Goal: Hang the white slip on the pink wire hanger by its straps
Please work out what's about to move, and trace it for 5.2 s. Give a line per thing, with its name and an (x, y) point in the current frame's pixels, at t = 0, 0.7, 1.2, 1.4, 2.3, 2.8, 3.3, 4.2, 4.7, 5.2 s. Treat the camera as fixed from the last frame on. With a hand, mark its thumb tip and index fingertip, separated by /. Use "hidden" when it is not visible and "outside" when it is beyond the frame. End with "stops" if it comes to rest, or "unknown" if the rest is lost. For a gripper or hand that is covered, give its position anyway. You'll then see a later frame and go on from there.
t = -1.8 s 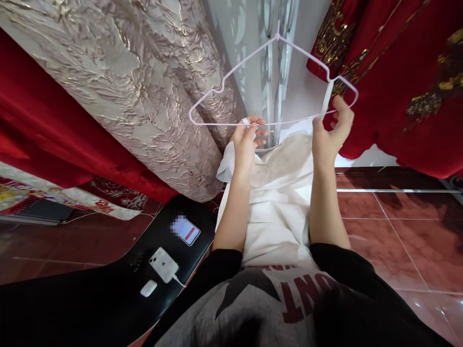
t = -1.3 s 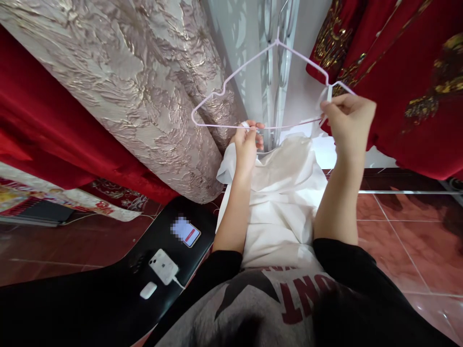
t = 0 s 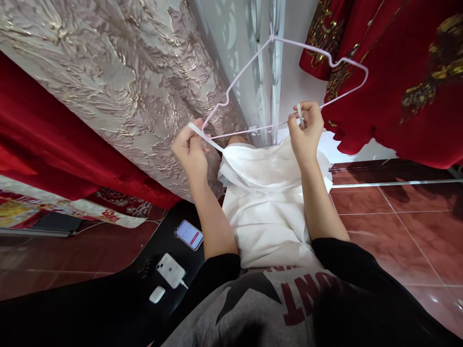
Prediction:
pink wire hanger: (279, 89) (276, 89) (278, 87) (274, 87) (282, 85) (275, 90) (273, 90) (267, 92) (270, 91) (274, 87)
white slip with straps: (269, 200) (274, 201) (279, 196) (279, 196) (276, 198) (273, 201) (270, 201) (276, 198) stops
left hand: (198, 131)/(201, 120) (266, 133)/(272, 126) (263, 133)/(275, 132) (260, 133)/(272, 132) (268, 137)/(276, 128) (242, 133)/(221, 116) (181, 132)/(180, 123) (240, 129)/(238, 128) (241, 130)/(239, 130) (246, 130)/(244, 130)
right hand: (292, 116)/(295, 113) (283, 120)/(286, 117) (374, 87)/(379, 75) unknown

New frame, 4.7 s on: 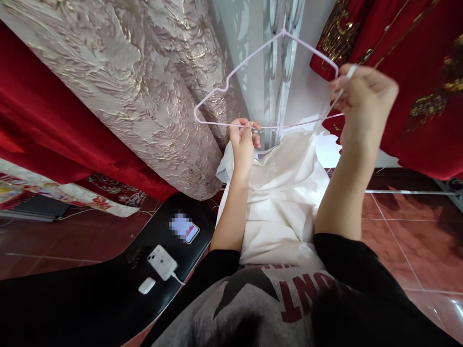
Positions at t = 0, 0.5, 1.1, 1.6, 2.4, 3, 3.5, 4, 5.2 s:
pink wire hanger: (282, 88) (287, 84) (292, 87) (289, 86) (302, 81) (292, 84) (292, 82) (286, 87) (280, 85)
white slip with straps: (279, 197) (276, 196) (269, 198) (271, 198) (280, 197) (281, 196) (283, 197) (276, 199) (278, 198)
left hand: (248, 125)/(246, 125) (253, 125)/(251, 125) (205, 116)/(201, 105) unknown
right hand: (341, 84)/(338, 78) (315, 114)/(313, 114) (289, 116)/(288, 120) (285, 119)/(284, 122) (303, 114)/(291, 112) (358, 83)/(359, 74) (342, 69)/(362, 79) (276, 121)/(272, 123) (302, 117)/(298, 109)

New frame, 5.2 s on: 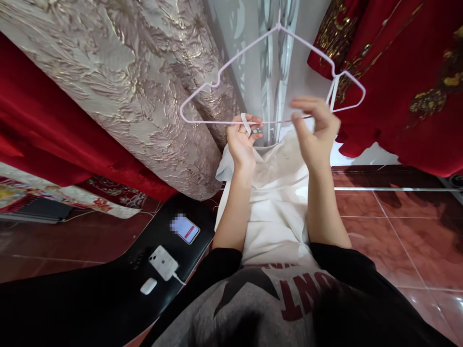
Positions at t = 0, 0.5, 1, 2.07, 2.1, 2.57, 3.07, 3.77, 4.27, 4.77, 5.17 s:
pink wire hanger: (276, 83) (273, 87) (281, 84) (282, 84) (282, 84) (293, 79) (291, 79) (292, 80) (290, 82) stops
left hand: (234, 120)/(249, 119) (243, 123)/(248, 126) (249, 123)/(253, 127) (231, 100)/(225, 87) (235, 103)/(231, 91) (265, 133)/(273, 123) (262, 135)/(272, 125) (265, 136)/(273, 127) (255, 129)/(261, 120) (182, 126)/(177, 116) (234, 123)/(229, 115)
right hand: (299, 115)/(295, 107) (331, 89)/(324, 89) unknown

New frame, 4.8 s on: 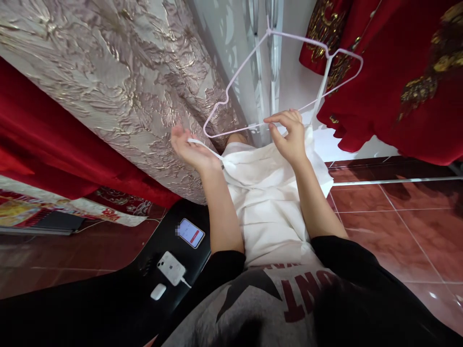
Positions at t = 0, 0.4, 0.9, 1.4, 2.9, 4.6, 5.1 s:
left hand: (179, 134)/(173, 125) (229, 127)/(224, 120) (221, 127)/(216, 122) (225, 128)/(220, 123) (269, 126)/(281, 116) (237, 125)/(220, 107) (160, 121)/(161, 108)
right hand: (269, 124)/(265, 125) (313, 104)/(319, 83) (325, 69)/(335, 61) (300, 109)/(298, 103) (280, 118)/(275, 117) (265, 123)/(264, 124) (265, 123)/(263, 125)

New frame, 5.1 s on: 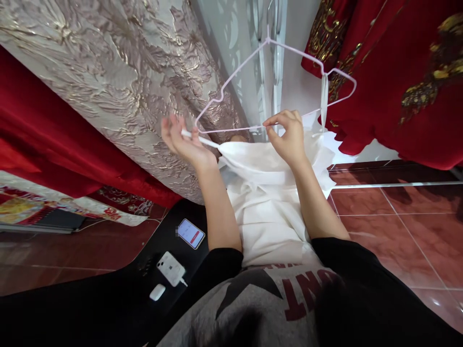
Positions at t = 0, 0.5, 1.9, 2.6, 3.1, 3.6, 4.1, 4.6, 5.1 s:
pink wire hanger: (273, 91) (266, 90) (272, 90) (274, 89) (274, 88) (279, 86) (281, 84) (278, 87) (274, 87)
white slip with straps: (269, 200) (274, 198) (274, 197) (266, 199) (265, 199) (274, 199) (279, 195) (280, 196) (272, 199)
left hand: (164, 122)/(165, 110) (244, 120)/(248, 123) (249, 122)/(251, 127) (198, 123)/(193, 113) (219, 76)/(216, 73) (274, 131)/(281, 127) (272, 130)/(278, 133) (270, 129)/(277, 133) (243, 134)/(247, 122)
right hand: (267, 125)/(264, 127) (315, 106)/(325, 84) (306, 106)/(303, 108) (283, 120)/(283, 116) (278, 120)/(279, 120) (299, 113)/(290, 110) (387, 87)/(393, 77) (331, 83)/(324, 71) (268, 124)/(268, 127)

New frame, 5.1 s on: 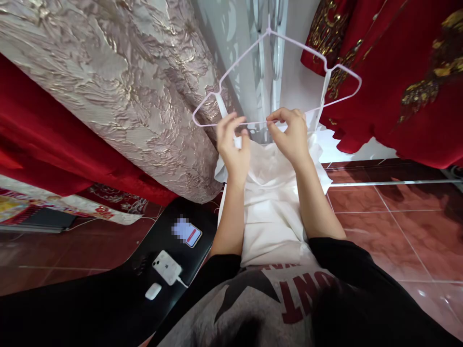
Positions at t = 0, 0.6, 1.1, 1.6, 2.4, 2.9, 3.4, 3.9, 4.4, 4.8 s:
pink wire hanger: (274, 83) (269, 87) (260, 87) (261, 86) (267, 88) (281, 86) (274, 85) (282, 81) stops
left hand: (242, 131)/(246, 119) (204, 87)/(212, 95) (222, 121)/(227, 115) (239, 124)/(241, 121) (244, 125)/(244, 121) (182, 130)/(187, 121) (221, 101)/(220, 81) (267, 135)/(276, 122) (264, 135)/(275, 126) (268, 136)/(280, 123)
right hand: (267, 121)/(267, 124) (265, 126)/(264, 128) (260, 130)/(256, 125) (306, 110)/(307, 99) unknown

